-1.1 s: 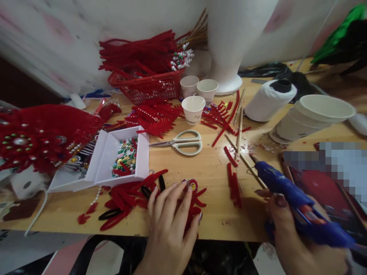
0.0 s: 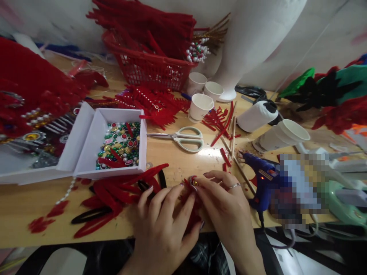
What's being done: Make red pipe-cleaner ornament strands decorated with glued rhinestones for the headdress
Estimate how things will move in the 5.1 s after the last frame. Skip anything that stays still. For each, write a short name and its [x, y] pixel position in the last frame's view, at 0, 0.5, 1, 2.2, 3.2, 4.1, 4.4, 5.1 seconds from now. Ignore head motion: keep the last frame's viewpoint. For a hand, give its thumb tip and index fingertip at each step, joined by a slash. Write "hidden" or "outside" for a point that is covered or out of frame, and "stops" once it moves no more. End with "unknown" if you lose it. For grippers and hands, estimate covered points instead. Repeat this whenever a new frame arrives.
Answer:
red pipe-cleaner ornament strand: [195, 206] [193, 205] [193, 201] [189, 201] [195, 203] [194, 203] stops
left hand: [198, 214]/[196, 195] [198, 212]/[195, 197] [198, 210]/[197, 194] [198, 241]/[189, 207] [204, 224]/[197, 201] [201, 219]/[194, 199] stops
right hand: [202, 184]/[196, 179] [203, 183]/[195, 180] [206, 197]/[196, 183] [207, 189]/[202, 189] [209, 178]/[194, 172] [206, 181]/[195, 180] [204, 182]/[194, 182] [210, 192]/[193, 182]

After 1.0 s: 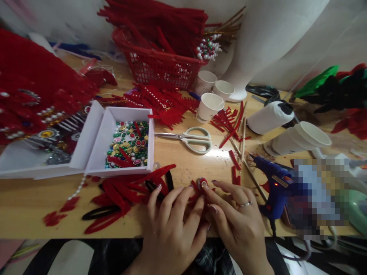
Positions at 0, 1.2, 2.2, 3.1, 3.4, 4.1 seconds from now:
left hand: [206, 214]/[205, 197] [205, 246]/[197, 210] [212, 229]/[205, 204] [209, 223]/[202, 202] stops
right hand: [215, 201]/[204, 186] [216, 193]/[210, 192] [218, 182]/[202, 175] [215, 184]/[203, 182] [213, 185]/[202, 184] [219, 196]/[201, 184]

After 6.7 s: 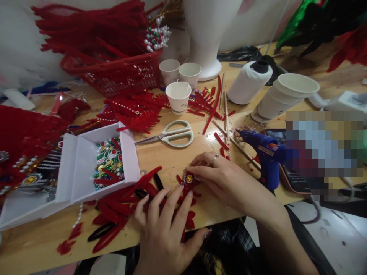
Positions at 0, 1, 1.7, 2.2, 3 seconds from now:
left hand: [199, 221]/[192, 196] [202, 213]/[193, 193] [189, 222]/[190, 209] [177, 198]/[181, 179] [174, 187]/[184, 171]
right hand: [199, 173]/[184, 173] [195, 178]/[184, 175] [205, 178]/[199, 181] [216, 189]/[190, 178] [213, 185]/[189, 179]

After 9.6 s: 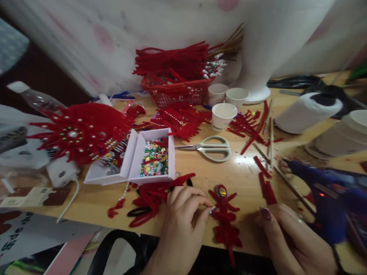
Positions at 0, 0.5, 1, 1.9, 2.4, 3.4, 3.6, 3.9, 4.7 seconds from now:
blue hot glue gun: [322, 187] [322, 187] [322, 187] [322, 187] [322, 187] [322, 187] [337, 195] outside [292, 248]
left hand: [204, 205]/[211, 211] [216, 202]/[220, 206] [214, 203]/[222, 200] [205, 205]/[211, 210] [238, 233]/[231, 222] unknown
right hand: [262, 216]/[260, 229] [260, 214]/[259, 230] [244, 212]/[234, 203] [235, 205]/[227, 204] [240, 206]/[231, 206] [351, 227]/outside [307, 195]/[318, 196] [341, 222]/[353, 216] [271, 242]/[289, 257]

